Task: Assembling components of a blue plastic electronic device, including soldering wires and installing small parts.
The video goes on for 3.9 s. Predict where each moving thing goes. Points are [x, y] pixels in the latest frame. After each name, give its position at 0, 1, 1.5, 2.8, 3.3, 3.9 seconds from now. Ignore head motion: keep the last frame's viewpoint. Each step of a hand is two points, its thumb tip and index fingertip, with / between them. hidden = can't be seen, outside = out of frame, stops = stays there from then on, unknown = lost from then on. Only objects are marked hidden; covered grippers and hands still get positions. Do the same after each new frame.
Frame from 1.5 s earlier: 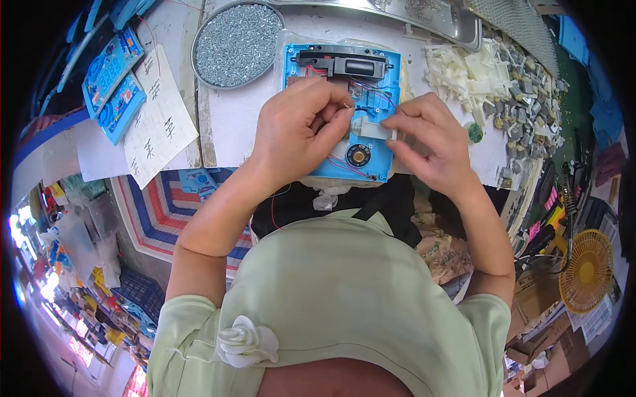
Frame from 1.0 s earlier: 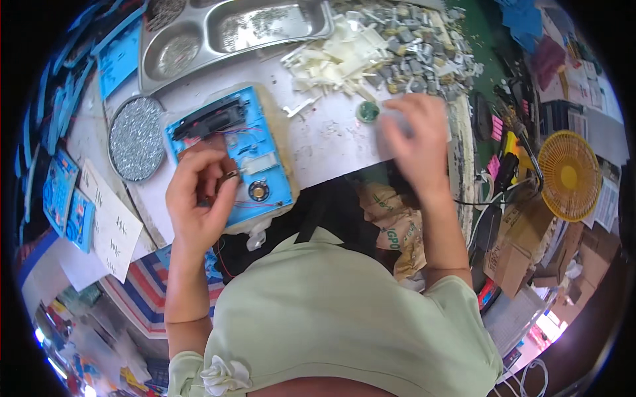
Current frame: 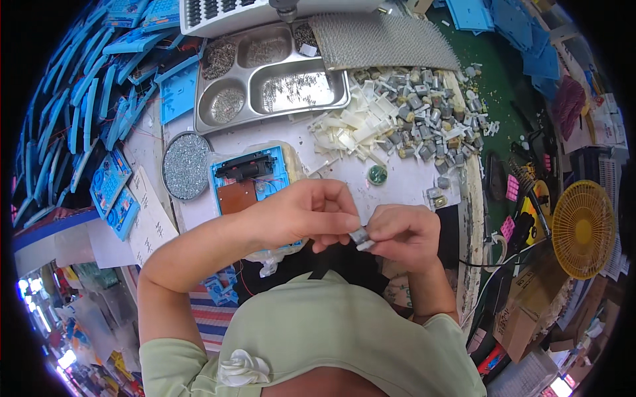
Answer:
small silver DC motor: [360, 236] [385, 209] [393, 169] [307, 214] [303, 231] [346, 179]
left hand: [356, 223]/[350, 222] [339, 67]/[332, 60] [343, 101]/[340, 93] [294, 226]/[286, 217] [290, 236]/[284, 228] [273, 191]/[275, 176]
right hand: [366, 252]/[374, 236] [389, 225]/[381, 192] [398, 184]/[397, 161] [310, 227]/[302, 189] [308, 237]/[299, 225] [339, 191]/[341, 170]

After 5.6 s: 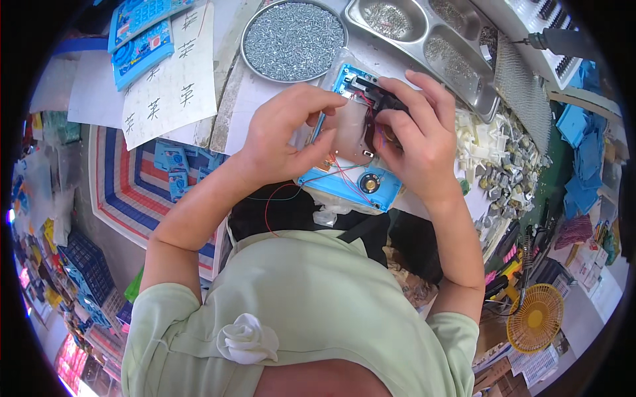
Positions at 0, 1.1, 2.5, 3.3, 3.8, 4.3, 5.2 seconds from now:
left hand: [328, 133]/[344, 105] [387, 134]/[400, 128] [389, 136]/[401, 132] [391, 139]/[402, 135] [393, 142]/[397, 137] [392, 138]/[402, 134] [381, 143]/[402, 141]
right hand: [384, 129]/[385, 115] [405, 146]/[411, 143] [436, 215]/[452, 206] [427, 208]/[446, 201] [429, 212]/[444, 207] [440, 221]/[458, 215] [434, 217]/[452, 209]

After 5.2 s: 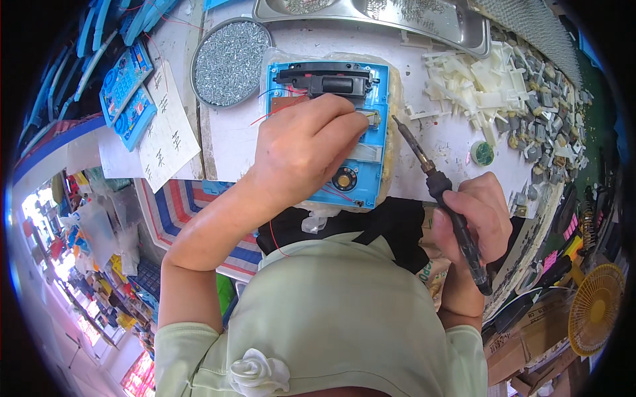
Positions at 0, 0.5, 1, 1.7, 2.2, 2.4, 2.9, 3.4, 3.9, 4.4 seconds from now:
black-handled soldering iron: [445, 198] [433, 204] [428, 204] [440, 204] [440, 206] [443, 202] [445, 191] [358, 68] [364, 81] [420, 181]
thin red wire: [261, 118] [261, 118] [261, 118] [261, 118] [261, 118] [269, 112] [292, 96] [315, 101] [320, 99] [324, 100]
left hand: [349, 128]/[363, 119] [352, 132]/[363, 123] [352, 132]/[361, 124] [351, 132]/[360, 124] [351, 130]/[359, 118] [324, 126]/[323, 105] [297, 111]/[299, 101] [324, 115]/[324, 106] [319, 113]/[316, 108] [325, 107]/[312, 108]
right hand: [435, 204]/[452, 191] [424, 209]/[434, 198] [420, 207]/[426, 200] [430, 211]/[442, 200] [429, 211]/[442, 200] [434, 209]/[446, 197] [436, 204]/[455, 185] [335, 108]/[327, 40] [335, 114]/[330, 63] [401, 191]/[428, 172]

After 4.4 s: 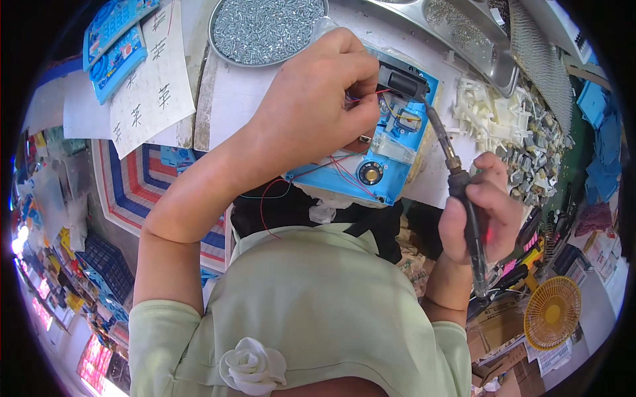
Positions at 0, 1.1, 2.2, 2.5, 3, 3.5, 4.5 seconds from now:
black-handled soldering iron: [462, 194] [430, 179] [432, 173] [435, 172] [435, 178] [445, 192] [481, 211]
left hand: [368, 97]/[357, 94] [365, 95]/[354, 91] [367, 90]/[358, 86] [369, 90]/[359, 87] [369, 91]/[360, 85] [369, 90]/[360, 84] [384, 148]/[400, 138]
right hand: [442, 198]/[470, 188] [414, 177]/[421, 172] [415, 164]/[431, 156] [417, 165]/[432, 159] [419, 173]/[437, 167] [426, 190]/[449, 182] [467, 210]/[491, 209]

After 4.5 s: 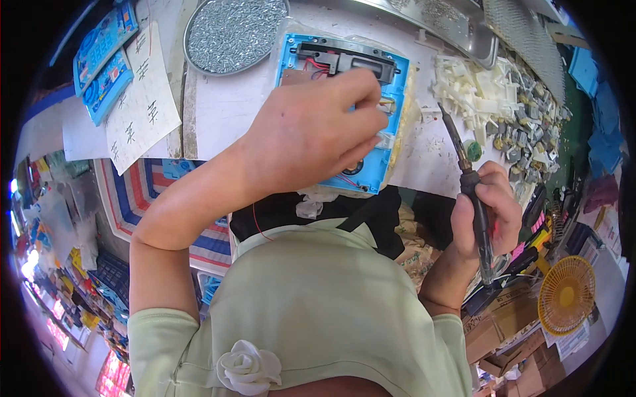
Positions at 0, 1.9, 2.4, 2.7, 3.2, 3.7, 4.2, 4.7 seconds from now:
black-handled soldering iron: [472, 190] [422, 217] [422, 213] [435, 223] [429, 220] [430, 220] [424, 216] [431, 216]
left hand: [360, 136]/[374, 124] [341, 146]/[348, 140] [341, 147]/[347, 141] [342, 148]/[347, 142] [341, 155]/[350, 148] [332, 157]/[350, 146] stops
right hand: [457, 191]/[482, 187] [414, 217]/[422, 200] [408, 210]/[417, 191] [423, 221]/[437, 203] [415, 220]/[429, 200] [416, 218]/[430, 199] [410, 215]/[421, 196] [416, 208]/[428, 191]

